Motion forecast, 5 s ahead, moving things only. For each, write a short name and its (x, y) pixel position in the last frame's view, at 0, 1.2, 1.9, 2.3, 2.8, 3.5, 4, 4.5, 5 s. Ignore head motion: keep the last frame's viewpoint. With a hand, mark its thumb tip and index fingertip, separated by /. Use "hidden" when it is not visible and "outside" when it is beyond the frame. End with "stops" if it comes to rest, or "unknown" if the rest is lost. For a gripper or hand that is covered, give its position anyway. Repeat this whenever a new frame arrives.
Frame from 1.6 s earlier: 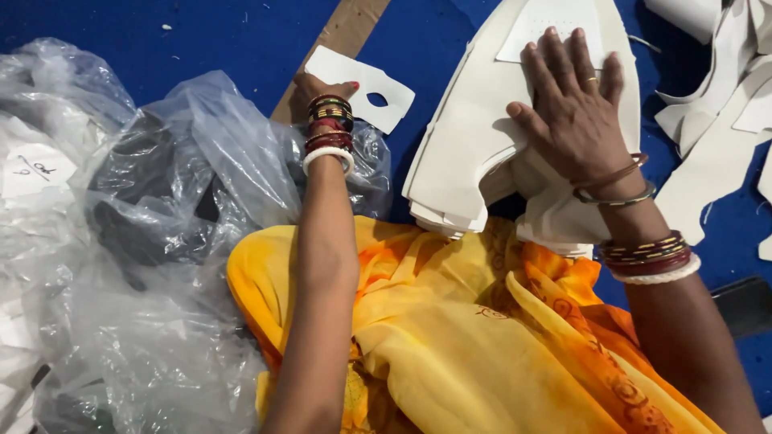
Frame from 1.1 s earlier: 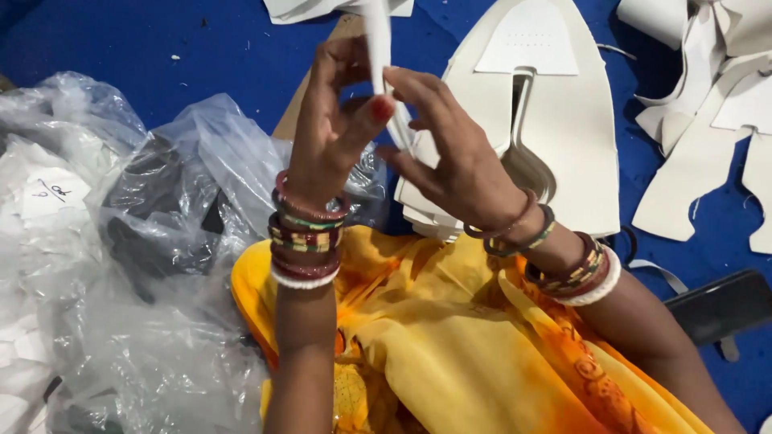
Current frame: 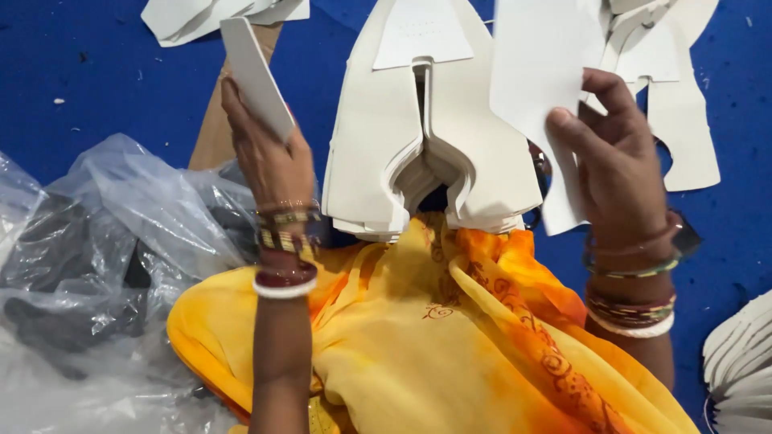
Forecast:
white shoe side panel: (539, 96) (464, 114) (463, 114) (460, 113) (467, 112) (465, 113) stops
white shoe side panel: (257, 82) (302, 131) (302, 131) (302, 131) (302, 131) (302, 131) (302, 131) (246, 61) (383, 106)
left hand: (290, 112)/(229, 78) (395, 59)/(421, 37) (398, 67)/(429, 50) (415, 81)/(426, 51) (433, 102)/(424, 63) (437, 99)/(421, 66) (306, 114)/(270, 101) (211, 63)/(198, 57) (368, 93)/(364, 58)
right hand: (560, 112)/(565, 75) (480, 115)/(492, 102) (475, 114)/(487, 102) (472, 119)/(486, 104) (490, 181)/(505, 117) (482, 172)/(498, 148) (410, 99)/(430, 36) (434, 93)/(459, 27) (439, 100)/(435, 43)

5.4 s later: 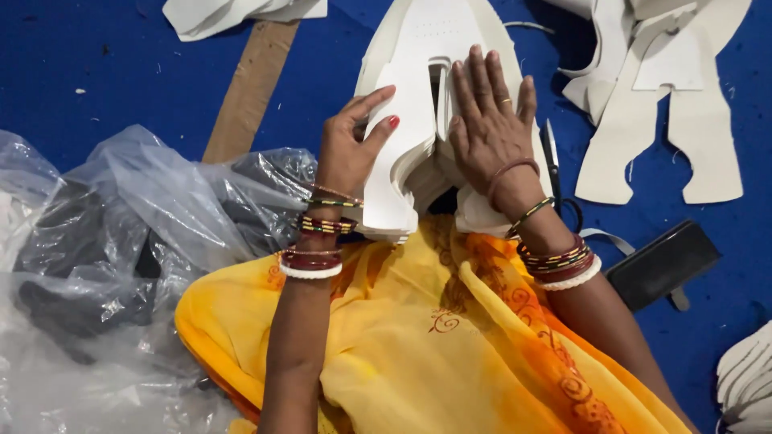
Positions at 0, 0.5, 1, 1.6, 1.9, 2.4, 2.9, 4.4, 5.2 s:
white shoe side panel: (398, 139) (402, 138) (401, 138) (386, 147) (384, 156) (389, 157) (404, 135) (386, 151) (386, 151)
cream U-shaped shoe upper with white toe patch: (666, 92) (666, 92) (666, 92) (666, 92) (666, 92) (666, 92) (666, 92) (666, 92) (654, 49)
left hand: (399, 123)/(394, 88) (400, 122)/(396, 85) (400, 124)/(396, 88) (408, 175)/(389, 121) (386, 202)/(388, 181) (394, 203)/(389, 186) (466, 181)/(430, 110) (457, 90)/(450, 20) (429, 106)/(427, 46)
right hand: (456, 121)/(456, 62) (456, 121)/(455, 63) (454, 123)/(455, 65) (426, 114)/(415, 68) (431, 104)/(434, 89) (430, 111)/(433, 102) (442, 106)/(433, 60) (478, 100)/(504, 46) (690, 58)/(709, 45)

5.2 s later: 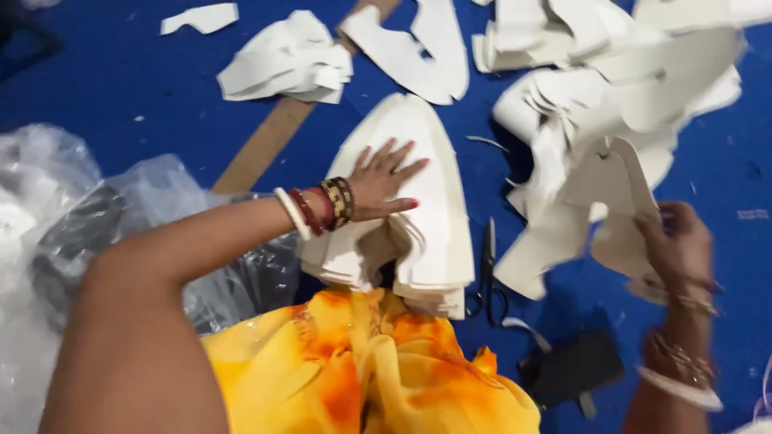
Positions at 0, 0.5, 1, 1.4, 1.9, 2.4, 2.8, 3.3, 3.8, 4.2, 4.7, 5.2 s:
cream U-shaped shoe upper with white toe patch: (609, 199) (542, 126) (449, 192) (405, 197) stops
white shoe side panel: hidden hidden (291, 71) (297, 74) (414, 151) (483, 180) (538, 204) (508, 209) (464, 213) (459, 220) stops
left hand: (416, 197)/(425, 153) (283, 82)/(276, 84) (304, 97)/(270, 58) (285, 93)/(282, 90) (395, 141)/(410, 99) (472, 255)/(514, 211) (431, 196)/(429, 106) (431, 168)/(413, 105) (436, 216)/(447, 149) (427, 213)/(442, 145) (422, 174)/(437, 158) (425, 172)/(438, 161)
right hand: (641, 214)/(659, 208) (548, 154)/(561, 131) (503, 197)/(518, 181) (508, 191)/(533, 172) (402, 161)/(396, 86) (467, 272)/(475, 256) (549, 248)/(545, 228) (521, 232)/(533, 215) (476, 223)/(487, 209) stops

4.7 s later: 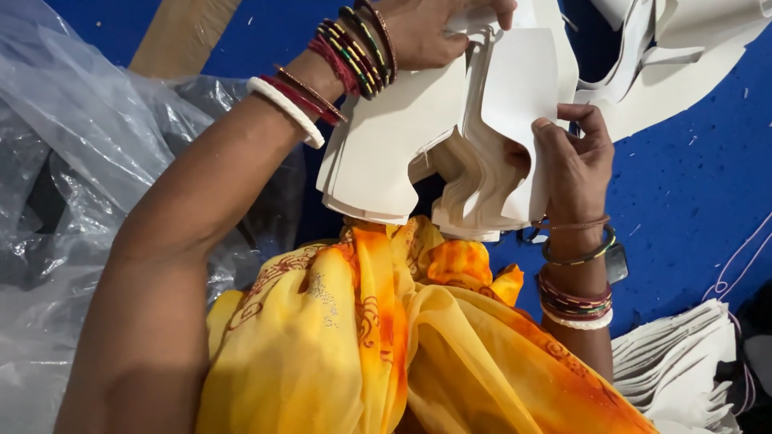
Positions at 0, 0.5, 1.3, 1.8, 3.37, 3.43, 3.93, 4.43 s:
white shoe side panel: (521, 115) (518, 117) (516, 102) (520, 104) hidden (515, 113) (500, 99) (500, 99)
left hand: (472, 42)/(505, 18) (477, 37)/(503, 23) (492, 88)/(494, 27) (478, 81)/(442, 65) unknown
right hand: (543, 122)/(556, 112) (539, 121)/(553, 111) (528, 127)/(551, 105) (535, 170)/(534, 149) (508, 162)/(533, 137) (504, 139)/(546, 93) (490, 107)/(547, 26) (472, 121)/(517, 52)

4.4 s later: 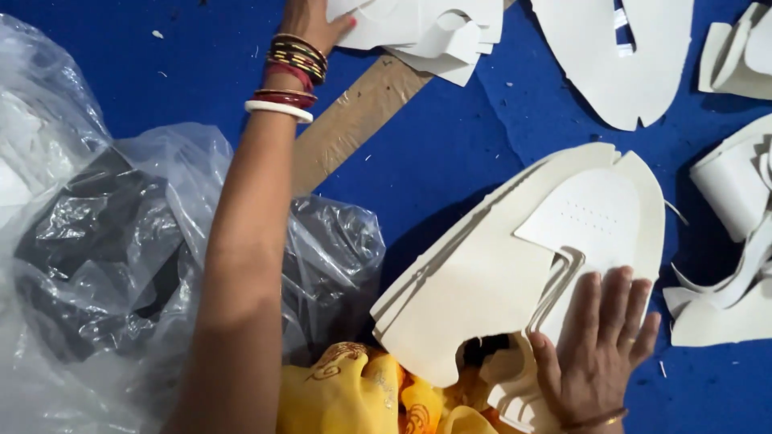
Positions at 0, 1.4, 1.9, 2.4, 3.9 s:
left hand: (350, 23)/outside (381, 37)/(377, 26) outside outside (502, 273)/(518, 244)
right hand: (535, 333)/(595, 276) (534, 316)/(580, 265) (535, 311)/(582, 262) (547, 314)/(590, 251) (570, 296)/(588, 244)

